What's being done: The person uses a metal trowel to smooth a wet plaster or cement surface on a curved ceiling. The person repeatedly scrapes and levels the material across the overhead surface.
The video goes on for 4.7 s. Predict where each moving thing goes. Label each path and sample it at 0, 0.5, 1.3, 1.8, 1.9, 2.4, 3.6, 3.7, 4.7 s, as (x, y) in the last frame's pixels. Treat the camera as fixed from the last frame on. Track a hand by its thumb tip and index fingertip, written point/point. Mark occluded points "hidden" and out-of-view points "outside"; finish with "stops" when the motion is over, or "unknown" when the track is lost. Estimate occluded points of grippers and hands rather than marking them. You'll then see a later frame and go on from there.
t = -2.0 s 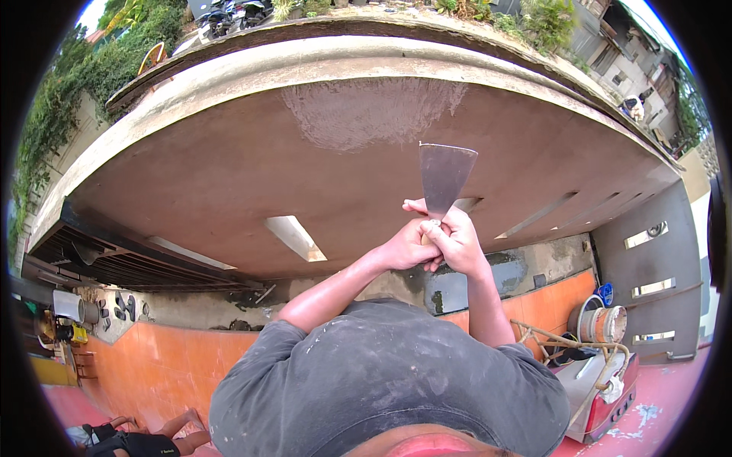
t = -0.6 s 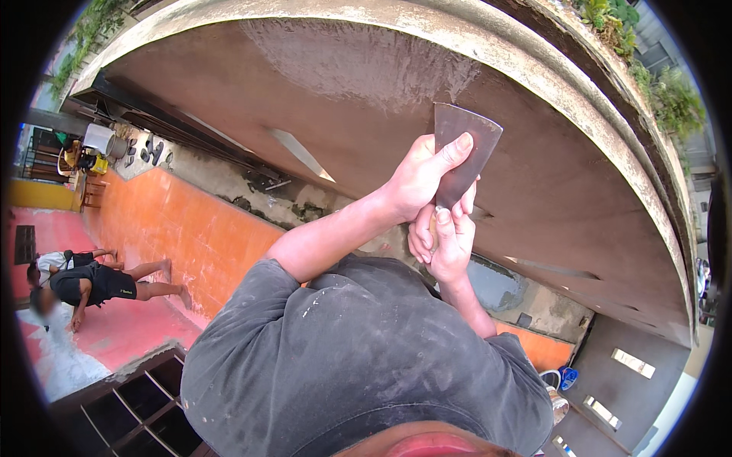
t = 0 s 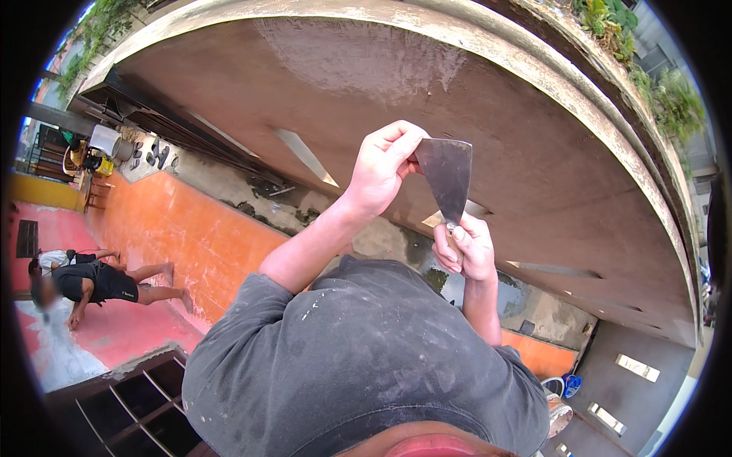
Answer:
metal scraper with wooden handle: (451, 199) (438, 191) (264, 193) (310, 158) (313, 152) (341, 130) (289, 104) (292, 114) (291, 118)
left hand: (412, 133)/(426, 137) (393, 170)/(407, 151) (267, 194)/(285, 174) (312, 160)/(315, 142) (313, 148)/(315, 136) (339, 112)/(343, 110) (284, 94)/(290, 84) (285, 101)/(291, 93) (292, 103)/(295, 95)
right hand: (459, 227)/(434, 202) (435, 222)/(423, 185) (280, 229)/(277, 199) (319, 198)/(314, 166) (321, 188)/(316, 162) (347, 159)/(338, 143) (297, 137)/(297, 123) (295, 143)/(296, 131) (293, 146)/(294, 132)

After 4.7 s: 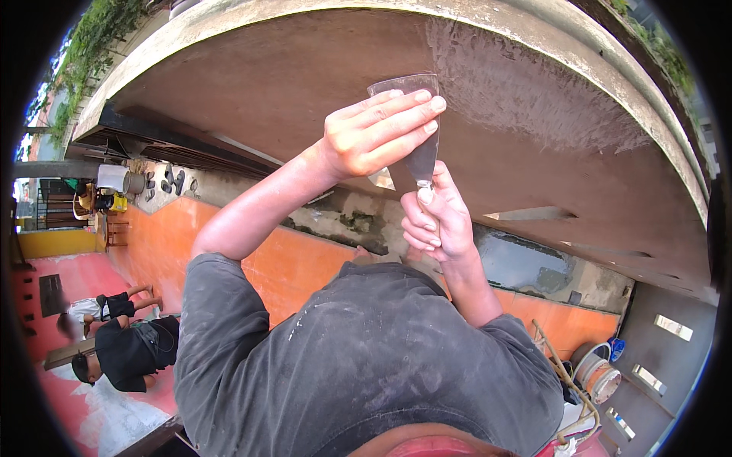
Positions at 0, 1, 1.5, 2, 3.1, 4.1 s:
metal scraper with wooden handle: (416, 151) (413, 135) (411, 128) (408, 118) (424, 149) (430, 136)
left hand: (416, 132)/(424, 123) (412, 113)/(423, 103) (403, 93)/(419, 87) (394, 80)/(413, 76) (417, 118)/(429, 114) (428, 115)/(439, 111)
right hand: (423, 186)/(419, 167) (429, 176)/(419, 152) (423, 167)/(411, 147) (423, 162)/(410, 137) (437, 183)/(427, 163) (449, 177)/(438, 160)

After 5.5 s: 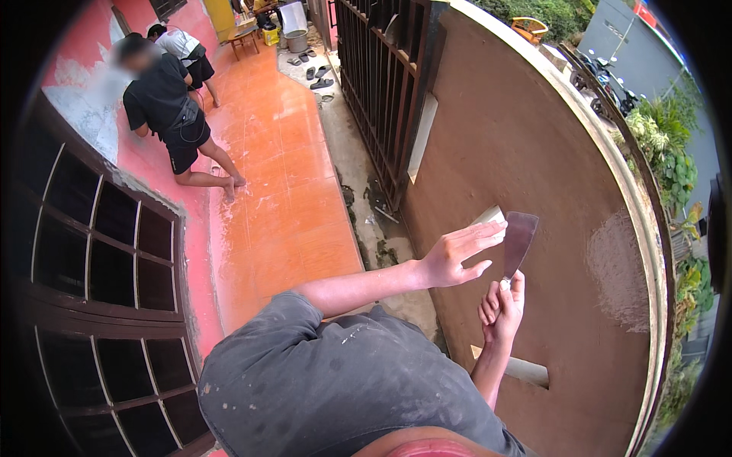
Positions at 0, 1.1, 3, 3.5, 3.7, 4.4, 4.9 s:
metal scraper with wooden handle: (514, 258) (522, 311) (579, 295) (581, 287) (582, 287) (585, 277) (565, 267)
left hand: (486, 263)/(501, 239) (525, 307)/(533, 286) (595, 250)/(590, 278) (596, 239)/(593, 270) (597, 241)/(592, 271) (598, 233)/(592, 264) (575, 224)/(572, 256)
right hand: (503, 283)/(508, 268) (507, 334)/(527, 312) (561, 316)/(571, 296) (565, 305)/(571, 287) (564, 306)/(571, 289) (567, 296)/(574, 279) (551, 292)/(557, 274)

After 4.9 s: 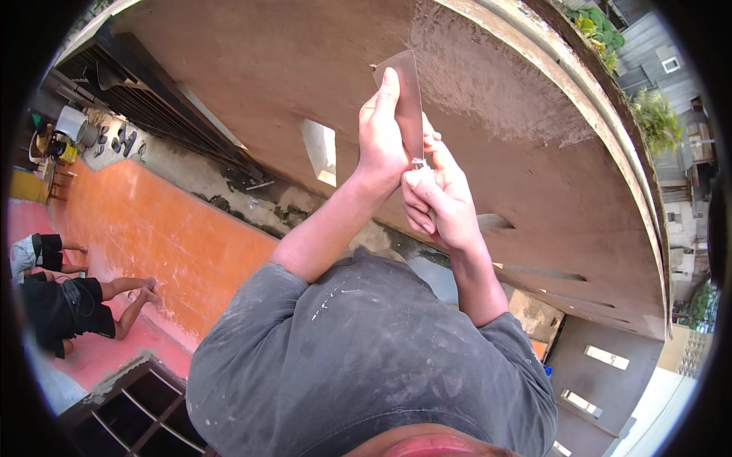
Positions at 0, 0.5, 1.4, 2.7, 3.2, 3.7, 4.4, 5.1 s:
metal scraper with wooden handle: (409, 128) (475, 199) (490, 186) (475, 173) (480, 171) (474, 168) (472, 165) (459, 145)
left hand: (382, 71)/(410, 108) (440, 142)/(447, 136) (457, 128)/(475, 133) (451, 118)/(473, 147) (457, 116)/(492, 151) (447, 110)/(484, 141) (444, 110)/(481, 137) (433, 93)/(469, 122)
right hand: (412, 173)/(408, 141) (480, 239)/(470, 205) (496, 221)/(483, 195) (467, 211)/(468, 185) (476, 212)/(480, 173) (472, 208)/(471, 173) (468, 206)/(469, 181) (455, 191)/(458, 166)

